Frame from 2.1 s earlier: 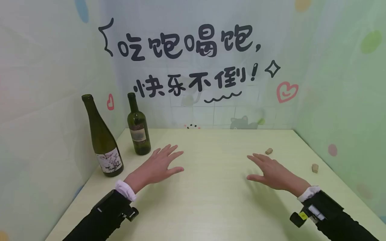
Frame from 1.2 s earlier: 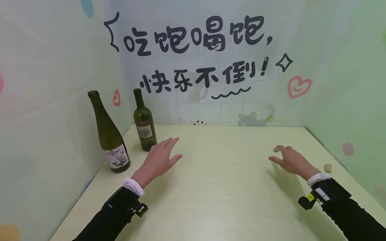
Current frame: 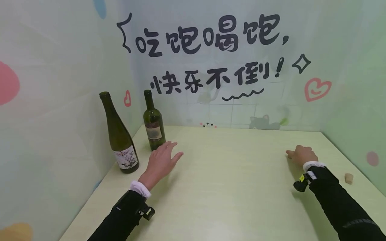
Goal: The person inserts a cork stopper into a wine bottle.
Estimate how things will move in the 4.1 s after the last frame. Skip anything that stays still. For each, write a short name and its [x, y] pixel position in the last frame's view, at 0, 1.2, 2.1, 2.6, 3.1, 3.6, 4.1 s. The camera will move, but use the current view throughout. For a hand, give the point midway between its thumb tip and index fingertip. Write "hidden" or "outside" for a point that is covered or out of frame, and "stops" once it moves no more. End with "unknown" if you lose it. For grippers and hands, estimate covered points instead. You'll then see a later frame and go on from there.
green wine bottle with rounded shoulders: [154, 125] [154, 125] [154, 125] [155, 126] [155, 127] [157, 128] [164, 130]
left hand: [177, 147] [153, 125] [149, 109] [150, 103] [154, 107] [156, 109] [163, 111]
right hand: [284, 154] [285, 152] [282, 141] [281, 138] [272, 136] [267, 135] [268, 134]

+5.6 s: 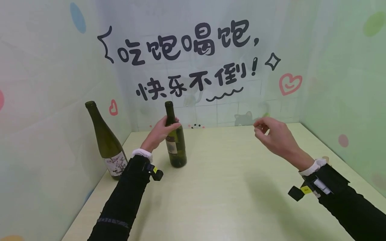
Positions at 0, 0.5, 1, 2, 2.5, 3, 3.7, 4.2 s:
green wine bottle with rounded shoulders: [175, 138] [182, 140] [193, 144] [214, 162] [221, 168] stops
tan cork stopper: [261, 127] [262, 128] [261, 127] [257, 127] [256, 123] [243, 115] [226, 120] [223, 122]
left hand: [177, 122] [184, 124] [196, 128] [219, 145] [226, 151] stops
right hand: [251, 128] [252, 129] [252, 128] [249, 126] [247, 122] [236, 111] [219, 117] [218, 120]

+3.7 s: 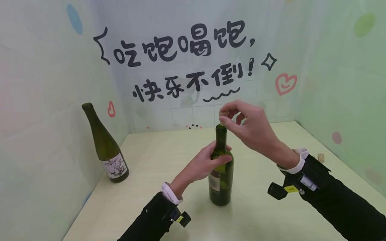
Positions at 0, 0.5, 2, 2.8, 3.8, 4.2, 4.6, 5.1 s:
left hand: [226, 152] [226, 151] [227, 151] [227, 151] [221, 146] [207, 145] [189, 146] [170, 153]
right hand: [217, 116] [216, 120] [217, 125] [217, 126] [217, 125] [222, 131] [216, 151] [214, 160]

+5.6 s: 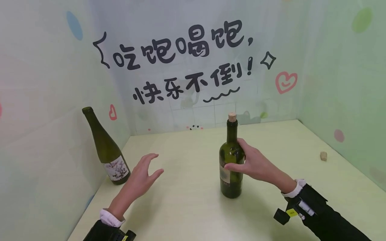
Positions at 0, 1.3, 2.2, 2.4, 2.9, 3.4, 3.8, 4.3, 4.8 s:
green wine bottle with rounded shoulders: [232, 163] [270, 134] [284, 124] [284, 123] stops
tan cork stopper: [232, 117] [277, 94] [293, 85] [294, 84] stops
left hand: [160, 161] [152, 169] [150, 172] [148, 171] [148, 170] [146, 168] [147, 169] [147, 170] [147, 172]
right hand: [224, 153] [264, 123] [278, 112] [279, 111] [280, 109] [282, 107] [297, 111] [312, 134] [311, 149]

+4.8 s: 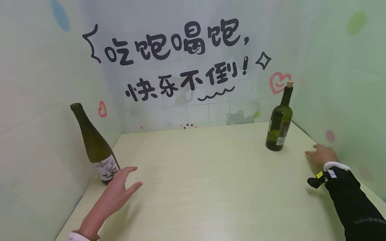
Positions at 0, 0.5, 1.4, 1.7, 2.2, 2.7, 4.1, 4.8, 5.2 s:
tapered green wine bottle with floral label: [98, 148] [98, 148] [98, 148] [98, 148] [98, 148] [98, 148] [126, 142] [152, 139] [169, 138]
tan cork stopper: hidden hidden hidden [271, 155] [252, 156] [248, 155] [255, 152] [258, 146] [259, 138]
left hand: [140, 172] [130, 173] [101, 166] [91, 158] [84, 139] [84, 129] [119, 121] [148, 118] [166, 117]
right hand: [303, 149] [301, 155] [274, 157] [259, 157] [242, 158] [238, 158] [243, 155] [247, 150] [246, 144]

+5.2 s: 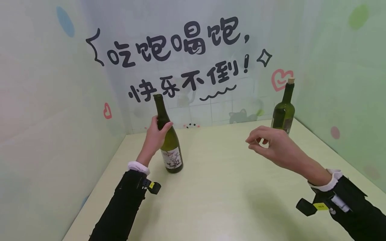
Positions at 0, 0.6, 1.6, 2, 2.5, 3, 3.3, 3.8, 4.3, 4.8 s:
tapered green wine bottle with floral label: [169, 139] [189, 143] [212, 161] stops
tan cork stopper: [252, 142] [252, 137] [252, 110] [239, 96] [228, 82] [220, 81] [214, 88] [210, 102] [209, 105] [209, 105]
left hand: [166, 119] [188, 124] [213, 142] stops
right hand: [243, 145] [244, 140] [243, 115] [230, 102] [219, 83] [212, 79] [207, 87] [204, 98] [203, 104] [204, 108]

